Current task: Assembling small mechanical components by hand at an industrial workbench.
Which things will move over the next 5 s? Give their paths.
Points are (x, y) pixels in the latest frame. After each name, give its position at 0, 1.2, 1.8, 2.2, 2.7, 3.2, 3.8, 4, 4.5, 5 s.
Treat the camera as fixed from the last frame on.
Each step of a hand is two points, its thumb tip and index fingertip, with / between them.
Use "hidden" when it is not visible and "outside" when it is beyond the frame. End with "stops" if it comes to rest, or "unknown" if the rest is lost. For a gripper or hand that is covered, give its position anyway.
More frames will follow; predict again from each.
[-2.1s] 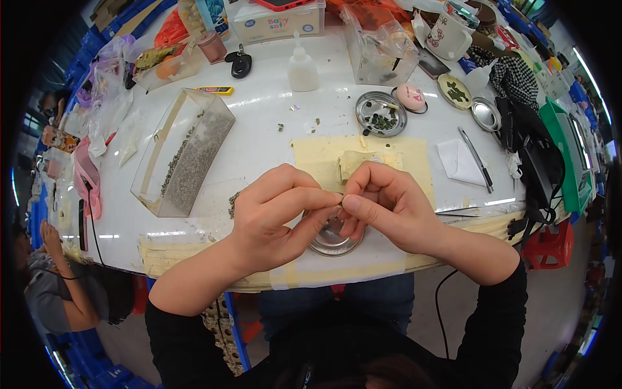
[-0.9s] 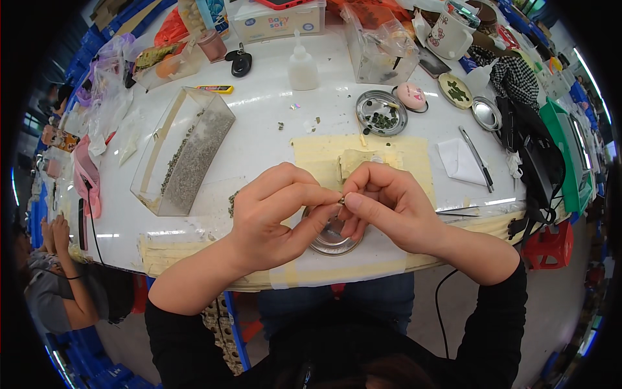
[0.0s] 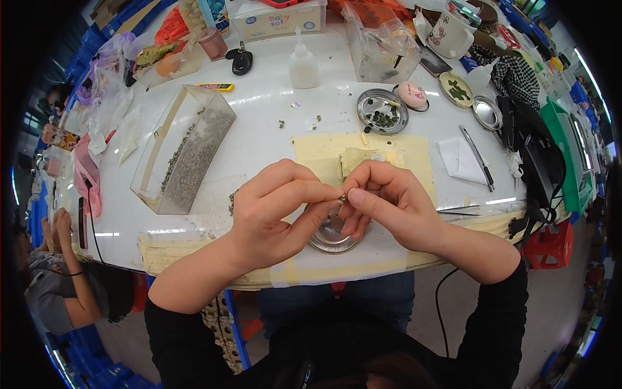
tiny metal component: (343, 197) (343, 198) (343, 197) (343, 197) (341, 193) (342, 192) (342, 196) (341, 197) (336, 187) (338, 192)
thin applicator needle with yellow grip: hidden hidden hidden hidden hidden hidden hidden hidden (385, 152) (398, 157)

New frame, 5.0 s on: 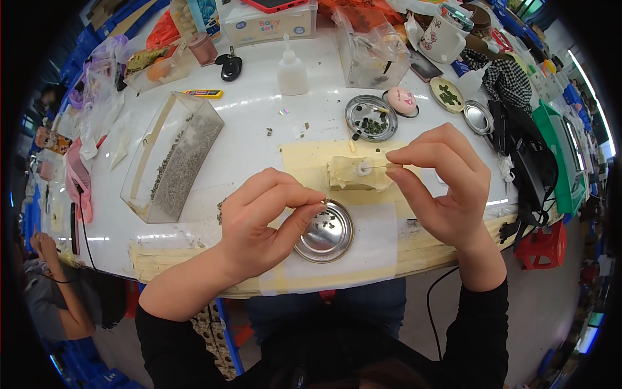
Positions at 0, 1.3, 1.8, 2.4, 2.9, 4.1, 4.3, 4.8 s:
tiny metal component: (326, 201) (336, 210) (329, 206) (335, 217) (334, 216) (321, 215) (326, 235) (332, 246)
thin applicator needle with yellow grip: (387, 166) (387, 191) hidden hidden hidden hidden hidden hidden
left hand: (316, 206)/(318, 197) (323, 215)/(326, 205) (316, 211)/(320, 200) (315, 217)/(327, 208) (318, 220)/(326, 209) (311, 219)/(315, 213) (316, 238)/(319, 233) (319, 252)/(322, 244)
right hand: (391, 173)/(401, 164) (382, 185)/(386, 178) (373, 169)/(380, 160) (345, 220)/(335, 219) (345, 218)/(339, 217) (366, 207)/(369, 202) (433, 198)/(438, 195) (411, 233)/(416, 225)

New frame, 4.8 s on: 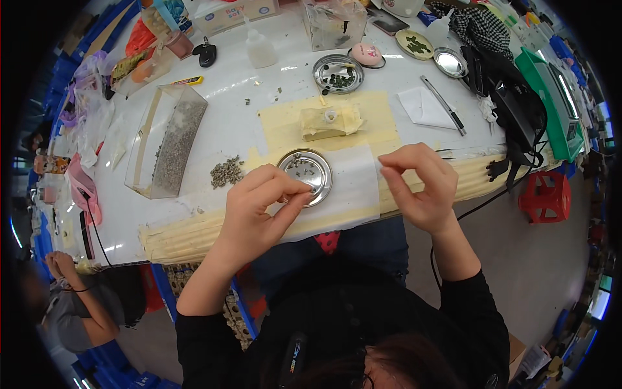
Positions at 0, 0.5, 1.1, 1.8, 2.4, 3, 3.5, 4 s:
tiny metal component: (313, 191) (318, 220) (318, 217) (314, 214) (324, 208) hidden hidden hidden
left hand: (302, 198)/(303, 189) (310, 225)/(312, 219) (306, 221)/(313, 220) (303, 215)/(310, 215) (315, 210)/(319, 210) (298, 189)/(298, 180) (245, 190)/(241, 185) (251, 180)/(251, 177)
right hand: (385, 169)/(386, 159) (328, 222)/(323, 212) (323, 213)/(319, 202) (320, 214)/(314, 202) (332, 213)/(326, 198) (351, 192)/(345, 189) (352, 190)/(347, 187) (330, 200)/(327, 191)

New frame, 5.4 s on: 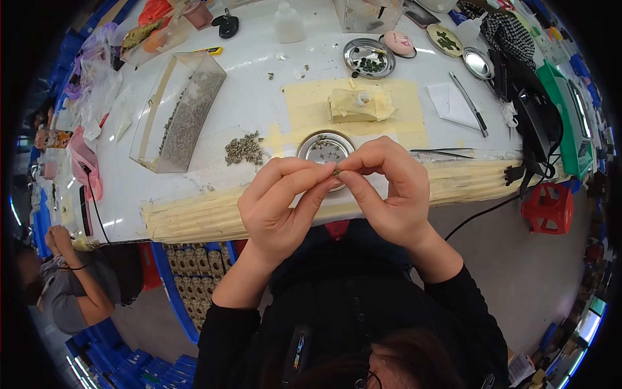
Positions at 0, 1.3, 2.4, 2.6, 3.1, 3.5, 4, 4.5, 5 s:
tiny metal component: (337, 172) (340, 174) (336, 147) (338, 148) (339, 148) (340, 148) (334, 146) (334, 149) (338, 152)
thin applicator needle with yellow grip: hidden hidden (380, 125) (370, 127) (369, 128) (369, 128) (382, 92) (370, 100) (370, 100)
left hand: (328, 181)/(328, 165) (331, 184)/(330, 170) (329, 154)/(327, 142) (330, 155)/(328, 143) (331, 155)/(329, 143) (331, 155)/(329, 144) (328, 153)/(326, 142) (328, 155)/(325, 142) (332, 158)/(330, 143)
right hand: (346, 174)/(347, 167) (348, 175)/(344, 174) (392, 120)/(383, 112) (388, 120)/(374, 116) unknown

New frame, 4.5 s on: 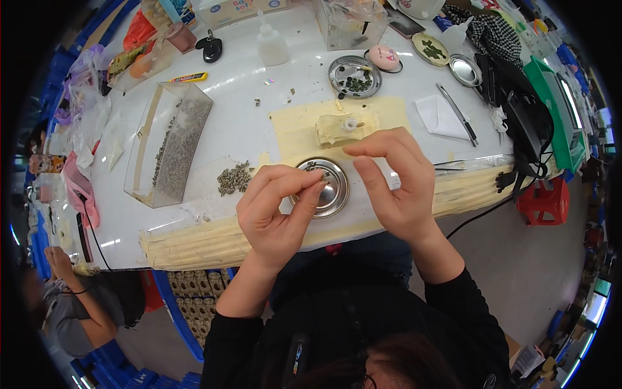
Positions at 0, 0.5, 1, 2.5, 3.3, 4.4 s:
right hand: (357, 159)/(357, 146) (343, 177)/(332, 177) (340, 177)/(331, 180) (340, 182)/(344, 173) (344, 180)/(339, 181) (341, 183)/(344, 177)

